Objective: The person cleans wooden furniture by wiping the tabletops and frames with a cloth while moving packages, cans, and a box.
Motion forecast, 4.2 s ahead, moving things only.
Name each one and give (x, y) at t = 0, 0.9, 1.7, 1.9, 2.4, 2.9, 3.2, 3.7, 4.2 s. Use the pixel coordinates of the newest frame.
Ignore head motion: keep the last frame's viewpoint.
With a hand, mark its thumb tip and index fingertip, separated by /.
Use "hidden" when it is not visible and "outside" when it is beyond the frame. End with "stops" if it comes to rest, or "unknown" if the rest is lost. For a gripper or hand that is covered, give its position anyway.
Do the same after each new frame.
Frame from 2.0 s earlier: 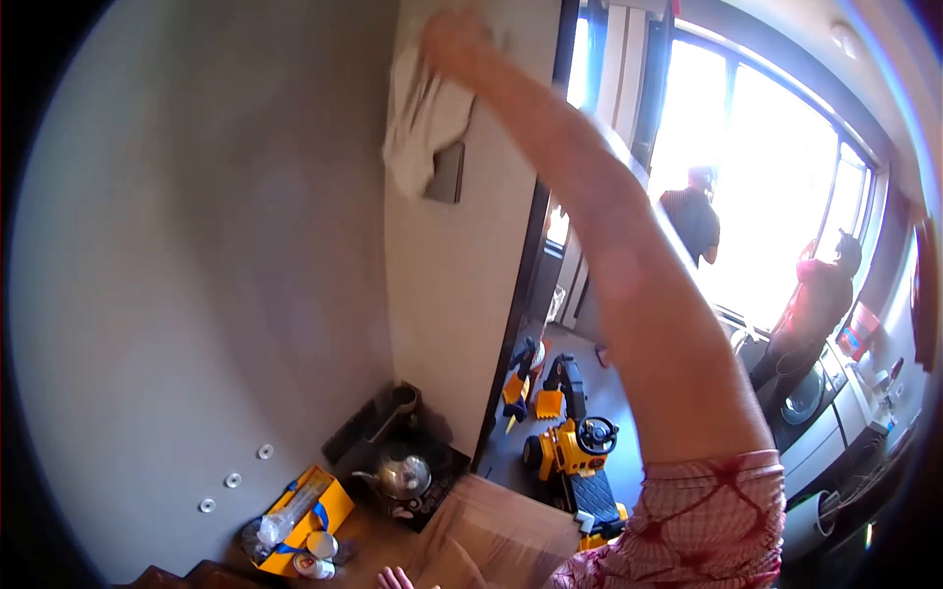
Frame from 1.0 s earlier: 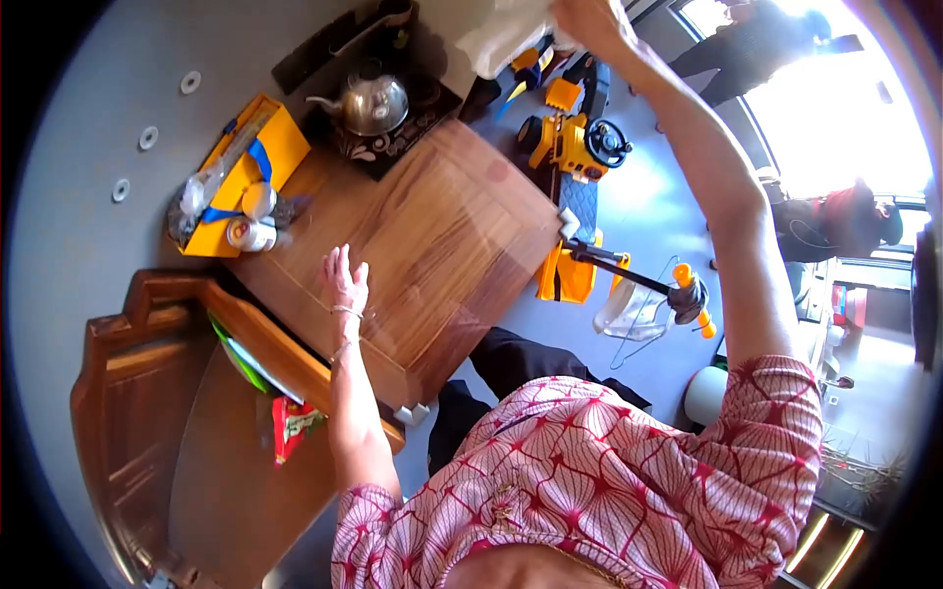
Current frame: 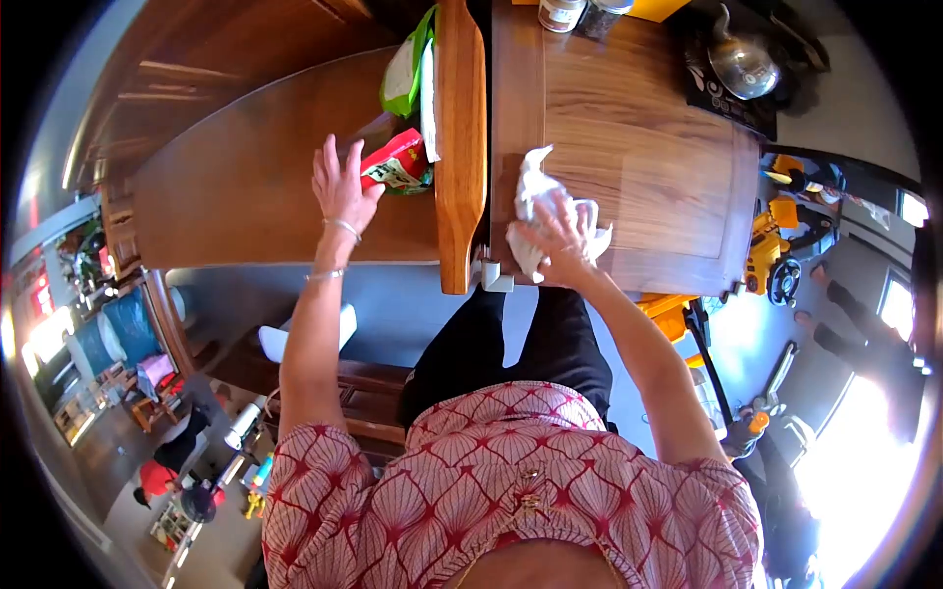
white cloth: (548, 218) (643, 72) (737, 188) (735, 187) (688, 198) (546, 99) (523, 69) (540, 249) (698, 218)
red tea package: (395, 162) (337, 229) (678, 51) (662, 38) (679, 48) (674, 53) stops
green and white plastic packages: (415, 77) (415, 77) (415, 77) (416, 77) (417, 77) (418, 77) (413, 79) (344, 120) (494, 108)
left hand: (373, 185)/(360, 147) (270, 260)/(257, 246) (682, 27)/(669, 20) (681, 8)/outside (675, 4)/outside (428, 101)/(394, 85) (439, 100)/(419, 81) (287, 118)/(290, 105) (435, 49)/(441, 30)
right hand: (544, 260)/(521, 224) (620, 70)/(645, 37) (718, 197)/(744, 183) (715, 197)/(742, 183) (658, 227)/(680, 186) (532, 115)/(526, 69) (500, 84)/(499, 41) (550, 281)/(526, 254) (692, 239)/(706, 205)

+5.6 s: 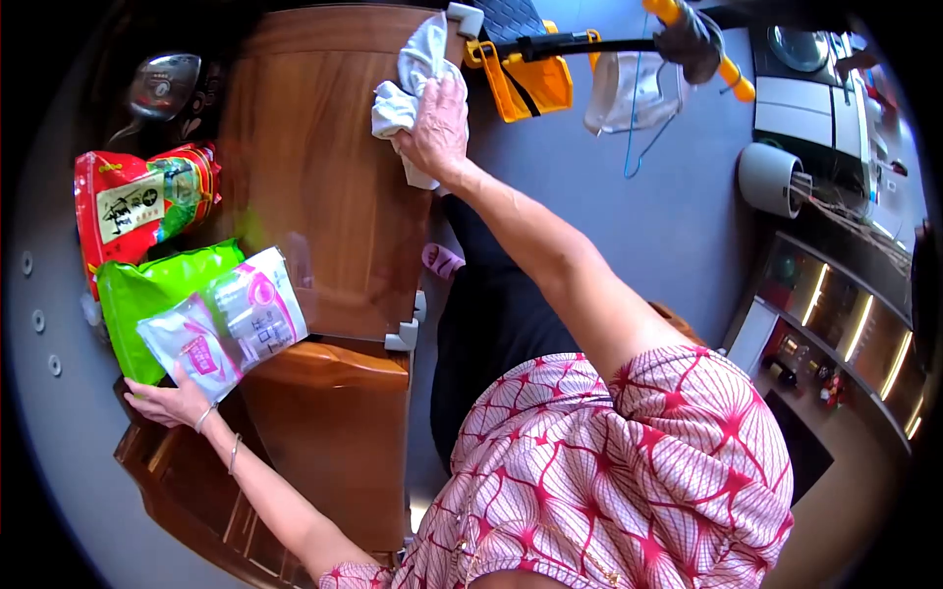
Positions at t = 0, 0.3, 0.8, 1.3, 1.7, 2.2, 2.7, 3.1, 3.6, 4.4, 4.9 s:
white cloth: (415, 97) (412, 237) (437, 102) (427, 212) (437, 147) (425, 233) (446, 137) (424, 237) (422, 245) (419, 248) (422, 270)
left hand: (168, 360)/(127, 374) (245, 322)/(210, 308) (341, 241)/(332, 210) (401, 177)/(382, 138) (401, 176)/(381, 138) (399, 175)/(381, 137) (398, 175)/(384, 138) (402, 175)/(387, 138) (393, 171)/(387, 139) (364, 188)/(358, 150) (373, 182)/(360, 146)
right hand: (398, 131)/(434, 80) (404, 245)/(418, 210) (455, 74)/(440, 73) (418, 225)/(424, 202) (429, 145)/(429, 139) (425, 216)/(423, 212) (444, 142)/(437, 134) (418, 254)/(421, 236) (422, 246)/(420, 241) (420, 251)/(417, 253) (417, 276)/(416, 263)

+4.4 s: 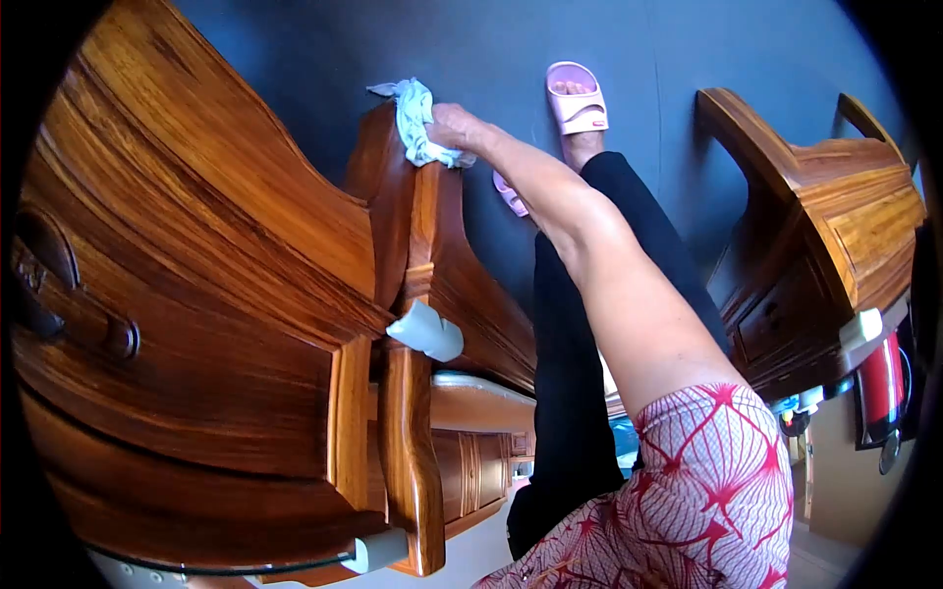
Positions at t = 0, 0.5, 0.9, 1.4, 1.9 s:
white cloth: (417, 124) (402, 211) (421, 128) (503, 291) (495, 330)
right hand: (419, 129)/(422, 130) (394, 238)/(382, 205) (421, 137)/(432, 140) (505, 308)/(503, 303) (496, 365)/(484, 341)

